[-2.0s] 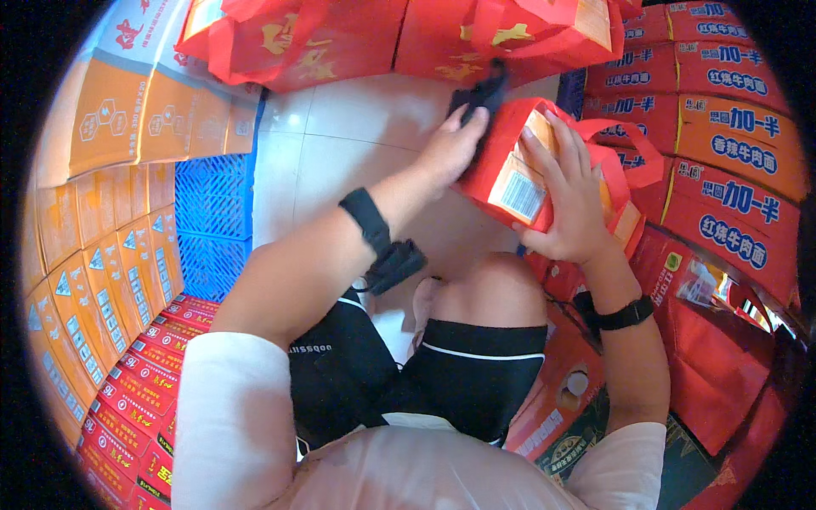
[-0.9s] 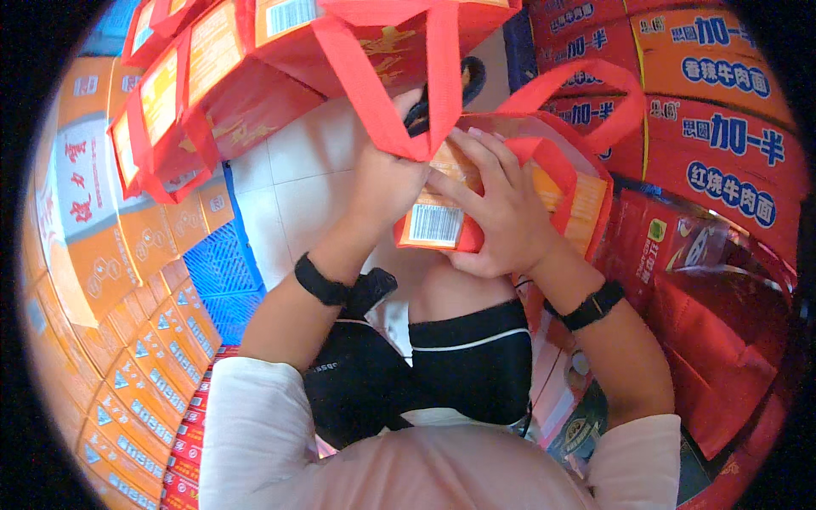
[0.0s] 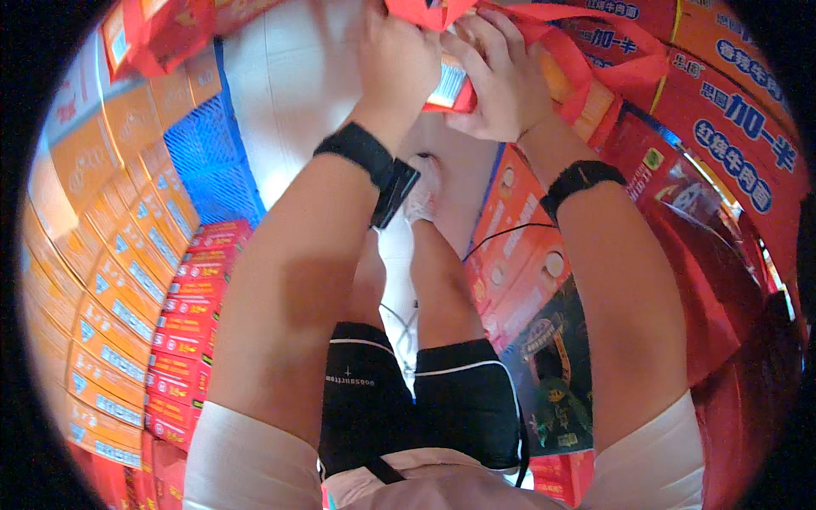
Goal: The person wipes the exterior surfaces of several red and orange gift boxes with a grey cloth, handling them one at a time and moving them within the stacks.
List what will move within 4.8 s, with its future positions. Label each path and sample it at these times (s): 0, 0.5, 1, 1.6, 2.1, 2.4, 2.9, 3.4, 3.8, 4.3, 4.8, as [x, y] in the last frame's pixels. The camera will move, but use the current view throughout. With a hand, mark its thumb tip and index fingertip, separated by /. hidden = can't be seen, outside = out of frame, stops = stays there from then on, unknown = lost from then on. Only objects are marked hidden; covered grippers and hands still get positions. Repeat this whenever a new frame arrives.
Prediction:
dark grey cloth: [363, 98] [323, 210] [303, 308] [295, 375] [267, 304] [183, 270] [212, 220] [207, 238] [206, 236] [379, 158] [641, 22]
red and orange gift box with handles: [516, 70] [501, 62] [500, 61] [447, 132] [219, 278] [149, 247] [153, 198] [156, 203] [171, 185] stops
left hand: [434, 19]/outside [327, 196]/[302, 188] [298, 301]/[288, 300] [302, 382]/[291, 375] [255, 299]/[238, 273] [159, 259]/[159, 256] [185, 218]/[186, 203] [157, 231]/[166, 225] [228, 310]/[208, 209] [291, 28]/outside unknown
right hand: [456, 107]/[439, 37] [533, 59]/outside [598, 97]/[593, 67] [473, 202]/[476, 186] [172, 332]/[185, 340] [101, 313]/[106, 322] [88, 261]/[96, 234] [192, 162]/[175, 145] [248, 287]/[238, 117] [433, 150]/[397, 116] [689, 26]/outside

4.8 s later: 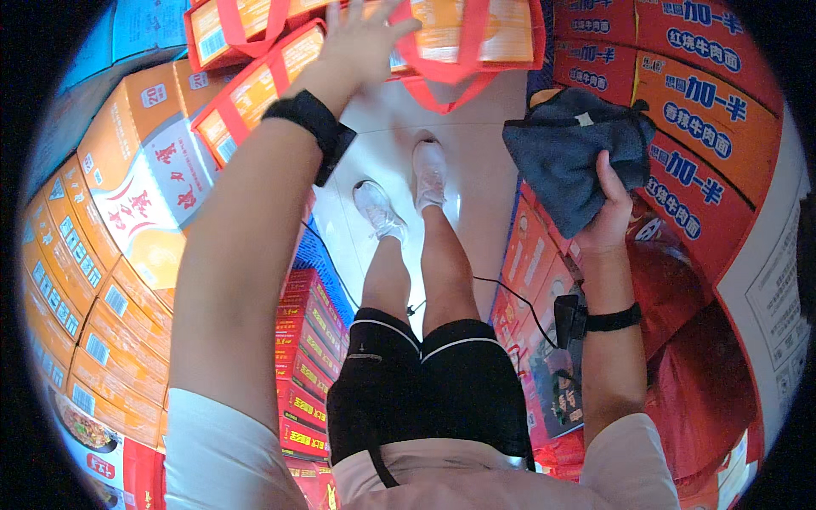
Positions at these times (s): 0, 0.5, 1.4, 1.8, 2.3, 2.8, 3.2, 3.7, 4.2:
dark grey cloth: [576, 153] [522, 79] [564, 27] [461, 79] [486, 43] [589, 116] [457, 155] [509, 53] [471, 64]
red and orange gift box with handles: [465, 36] [431, 42] [462, 84] [469, 71] [457, 96] [466, 92] [454, 75] [477, 57] [480, 53]
left hand: [397, 53]/[408, 15] outside [346, 76]/[381, 75] [352, 73]/[407, 66] [411, 97]/[411, 86] [425, 91]/[443, 70] [497, 39]/[515, 11] [490, 41]/[512, 12] [508, 44]/[523, 17]
right hand: [606, 149]/[580, 127] [512, 66]/[516, 58] [534, 33]/[579, 6] [443, 131]/[453, 72] [494, 64]/[502, 20] [600, 118]/[602, 123] [455, 144]/[443, 143] [504, 39]/[505, 26] [453, 85]/[446, 82]

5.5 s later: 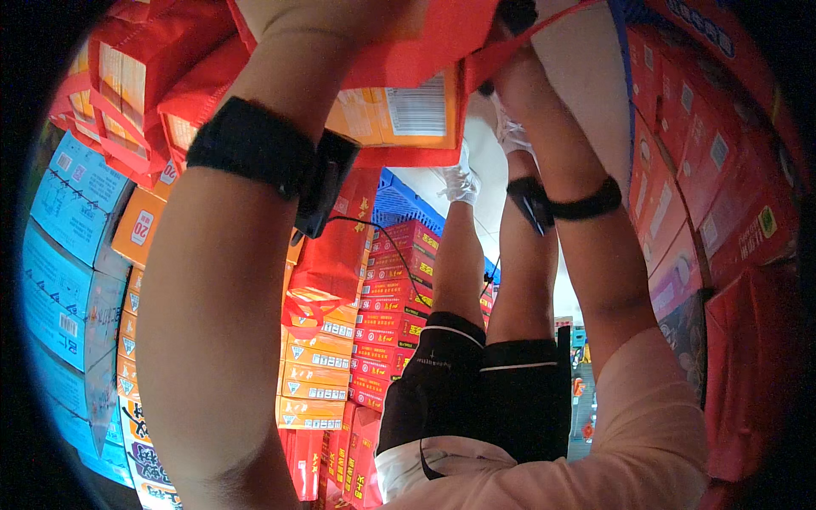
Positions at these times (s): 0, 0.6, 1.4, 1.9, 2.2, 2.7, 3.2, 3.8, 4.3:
dark grey cloth: [513, 19] [488, 53] outside [587, 41] [598, 14] outside outside outside [364, 155]
red and orange gift box with handles: [383, 70] [370, 33] [368, 12] [453, 40] [451, 26] [454, 31] [453, 33] [440, 32] [292, 231]
right hand: [472, 24]/[451, 24] [456, 72]/[440, 69] unknown

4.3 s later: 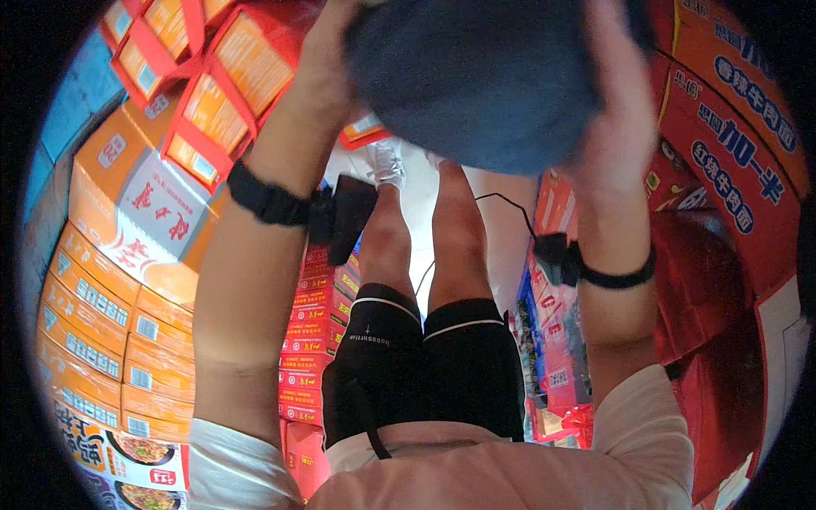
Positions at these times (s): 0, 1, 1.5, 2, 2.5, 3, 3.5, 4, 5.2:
dark grey cloth: [478, 79] [301, 103] [444, 127] [455, 42] [451, 55] [446, 53] [454, 99] [431, 88] [440, 159]
red and orange gift box with handles: [363, 130] [448, 83] [484, 104] [518, 101] [534, 98] [502, 99] [490, 70] [481, 87] [484, 73]
left hand: outside [326, 118]/[317, 107] [466, 150]/[467, 138] [499, 7]/[513, 23] [499, 31]/[499, 51] [463, 23]/[476, 36] [462, 108]/[473, 103] [433, 79]/[446, 92] [434, 147]/[460, 144]
right hand: [613, 32]/outside [412, 107]/[393, 74] [526, 85]/[530, 50] [521, 56]/[570, 25] [577, 65]/[604, 40] [504, 57]/[553, 21] [481, 63]/[533, 18] stops

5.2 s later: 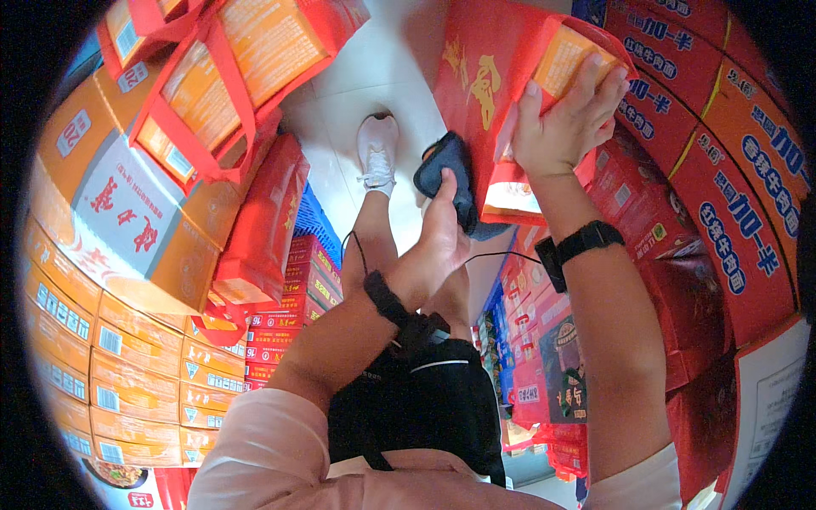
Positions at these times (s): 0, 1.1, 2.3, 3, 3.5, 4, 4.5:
dark grey cloth: [449, 178] [443, 121] [423, 114] [473, 265] [393, 318] [384, 337] [372, 334]
red and orange gift box with handles: [529, 102] [470, 157] [496, 146] [481, 210] [436, 247] [448, 205] [457, 155]
left hand: [446, 165]/[471, 164] [456, 142]/[458, 104] [394, 115]/[411, 118] [472, 245]/[479, 238] [395, 317]/[393, 290] [379, 340]/[383, 318] [366, 332]/[370, 314]
right hand: [518, 85]/[595, 54] [475, 195]/[480, 134] [465, 190]/[462, 133] [545, 220]/[538, 186] [511, 251]/[516, 236] [480, 211]/[490, 167] [521, 167]/[533, 154]

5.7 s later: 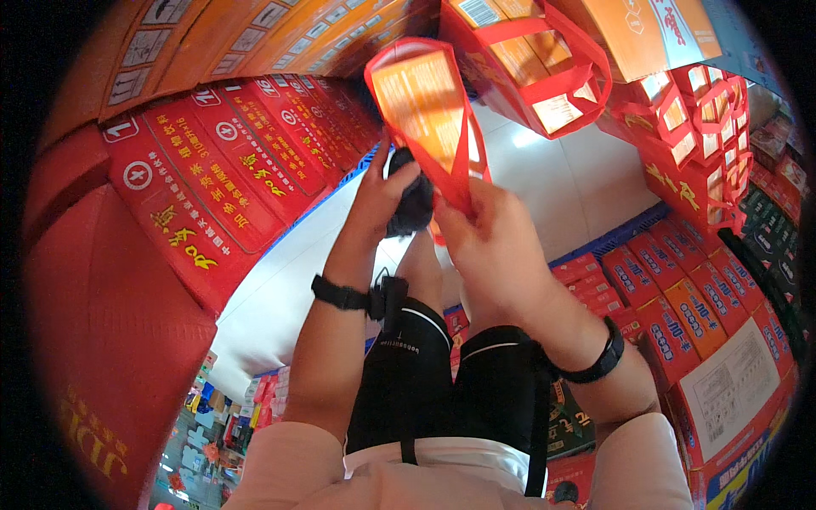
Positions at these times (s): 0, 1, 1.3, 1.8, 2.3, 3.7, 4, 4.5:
dark grey cloth: [408, 194] [427, 117] [420, 114] [413, 114] [531, 226] [655, 158] [672, 154] [699, 189]
red and orange gift box with handles: [523, 64] [531, 51] [516, 40] stops
red and orange gift box with handles: [427, 127] [443, 62] [441, 65] [453, 68] [594, 71] stops
red and orange gift box with handles: [650, 115] [650, 115] [650, 115] [650, 115] [650, 115] [647, 113] [646, 132] [646, 132]
left hand: [419, 163]/[393, 129] [430, 77]/[413, 66] [421, 79]/[399, 68] [408, 85]/[402, 83] [541, 203]/[521, 183] [645, 98]/[651, 78] [627, 135]/[644, 115] [633, 94]/[627, 84]
right hand: [447, 206]/[454, 208] [586, 98]/[561, 82] [566, 78]/[546, 60] [532, 113]/[515, 115] [598, 256]/[605, 190] [661, 153]/[658, 153] [674, 152]/[676, 154] [720, 196]/[711, 189]

